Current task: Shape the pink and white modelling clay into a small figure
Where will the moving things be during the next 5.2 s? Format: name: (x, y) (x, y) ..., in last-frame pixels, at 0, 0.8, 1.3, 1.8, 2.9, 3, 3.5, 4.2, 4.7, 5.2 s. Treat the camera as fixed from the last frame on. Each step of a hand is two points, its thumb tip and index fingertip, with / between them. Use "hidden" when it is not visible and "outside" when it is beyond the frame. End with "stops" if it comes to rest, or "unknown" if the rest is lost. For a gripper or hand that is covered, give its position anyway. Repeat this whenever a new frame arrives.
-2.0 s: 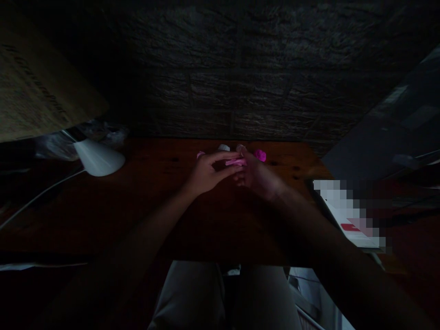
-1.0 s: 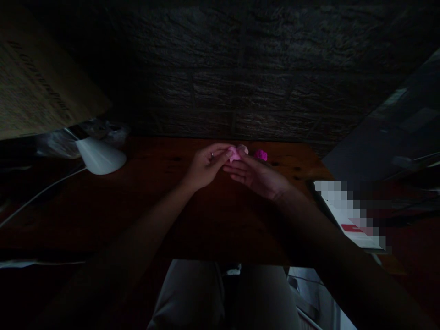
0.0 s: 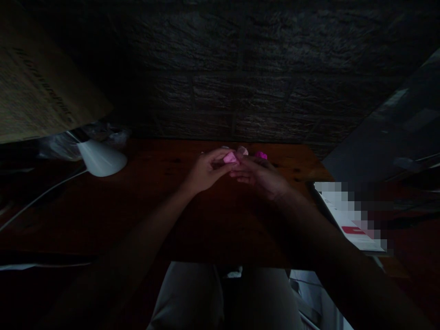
pink clay lump: (230, 158) (231, 157) (229, 156) (236, 157) (235, 163) (235, 164) (234, 165) (233, 165) (235, 162) (237, 167)
left hand: (237, 168)/(236, 156) (239, 166)/(237, 152) (237, 163)/(236, 153) (240, 169)/(238, 153) (238, 170)/(239, 163) (238, 171)/(239, 160) (242, 176)/(244, 155) (240, 173)/(240, 161) (241, 173)/(241, 160) (245, 175)/(247, 165)
right hand: (234, 155)/(231, 163) (237, 155)/(232, 158) (235, 158)/(231, 159) (239, 153)/(236, 154) (237, 157)/(236, 161) (237, 158)/(236, 160) (235, 163)/(232, 163) (236, 159)/(232, 164) (237, 155)/(234, 163) (238, 158)/(239, 161)

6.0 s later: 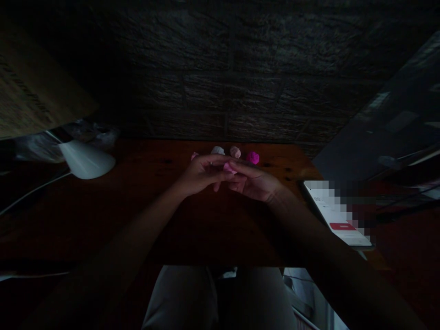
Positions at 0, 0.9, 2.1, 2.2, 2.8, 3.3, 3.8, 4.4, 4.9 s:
pink clay lump: (230, 169) (228, 161) (226, 161) (225, 160) (225, 160) (245, 172) hidden hidden (246, 167)
left hand: (238, 176)/(239, 167) (234, 169)/(235, 156) (232, 171)/(231, 152) (230, 170)/(231, 155) (231, 169)/(231, 155) (236, 174)/(238, 162) (224, 158)/(228, 155) stops
right hand: (227, 163)/(227, 164) (228, 156)/(230, 161) (226, 156)/(226, 162) (226, 155)/(226, 162) (228, 152)/(226, 160) (228, 152)/(232, 159) (234, 147)/(228, 157) (240, 144)/(234, 152) (231, 159)/(232, 151)

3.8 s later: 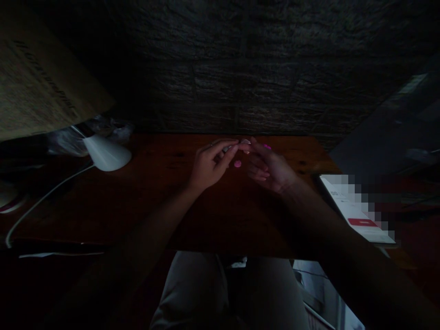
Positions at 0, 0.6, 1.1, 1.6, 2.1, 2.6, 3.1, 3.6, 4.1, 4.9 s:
pink clay lump: hidden hidden (258, 159) (256, 159) (253, 159) (251, 160) (236, 150) (239, 152) (239, 155) (239, 157)
left hand: (236, 149)/(240, 146) (235, 149)/(239, 146) (235, 149)/(239, 148) (236, 148)/(239, 148) (236, 149)/(239, 147) (253, 172)/(254, 159) (239, 152)/(239, 147) (244, 161)/(244, 148) (245, 163)/(244, 151) (246, 164)/(244, 153)
right hand: (247, 137)/(240, 149) (252, 135)/(247, 144) (244, 150)/(245, 143) (260, 129)/(254, 143) unknown

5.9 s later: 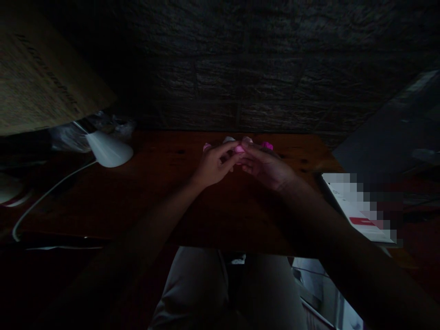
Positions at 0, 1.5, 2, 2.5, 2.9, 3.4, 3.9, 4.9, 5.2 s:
pink clay lump: (239, 148) (240, 145) (238, 147) (233, 146) (221, 142) (214, 146) (216, 148) (221, 152) (226, 158)
left hand: (243, 154)/(245, 146) (240, 141)/(243, 147) (240, 144)/(242, 145) (235, 134)/(236, 144) (228, 127)/(228, 138) (220, 122)/(212, 146) (225, 126)/(228, 137) (227, 143)/(232, 144) (236, 150)/(235, 148)
right hand: (240, 141)/(238, 146) (243, 137)/(236, 146) (242, 137)/(234, 149) (244, 133)/(237, 147) (250, 131)/(249, 141) (244, 137)/(245, 146) (243, 140)/(241, 147) (240, 140)/(240, 149) (239, 141)/(239, 151)

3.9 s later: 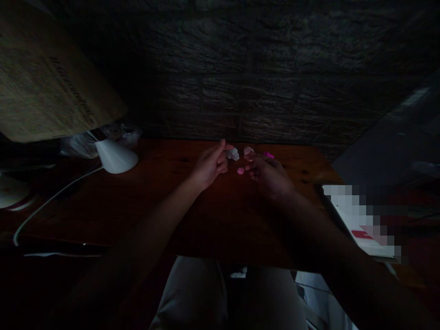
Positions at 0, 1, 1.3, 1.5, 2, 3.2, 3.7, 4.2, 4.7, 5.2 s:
pink clay lump: (220, 160) (224, 163) (229, 169) (230, 169) (232, 171) (234, 173) (235, 169) (240, 163) (240, 162) (242, 165)
left hand: (230, 139)/(232, 150) (230, 155)/(235, 156) (239, 162)/(238, 160) (242, 162)/(240, 162) (243, 162)/(241, 170) (246, 166)/(244, 167) (247, 159)/(242, 165) (248, 166)/(244, 161) (250, 165)/(245, 159) (246, 158)/(245, 167)

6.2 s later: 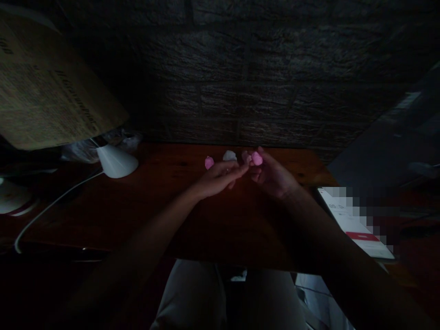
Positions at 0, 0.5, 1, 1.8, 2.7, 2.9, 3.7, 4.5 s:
pink clay lump: (256, 159) (254, 160) (250, 163) (244, 166) (246, 162) (247, 162) (247, 159) (242, 161)
left hand: (253, 168)/(241, 182) (277, 273)/(278, 275) (250, 199)/(258, 179) (254, 173)/(252, 149) (250, 170)/(252, 157) (251, 170)/(252, 156) (249, 167)/(252, 156) (244, 156)/(250, 159)

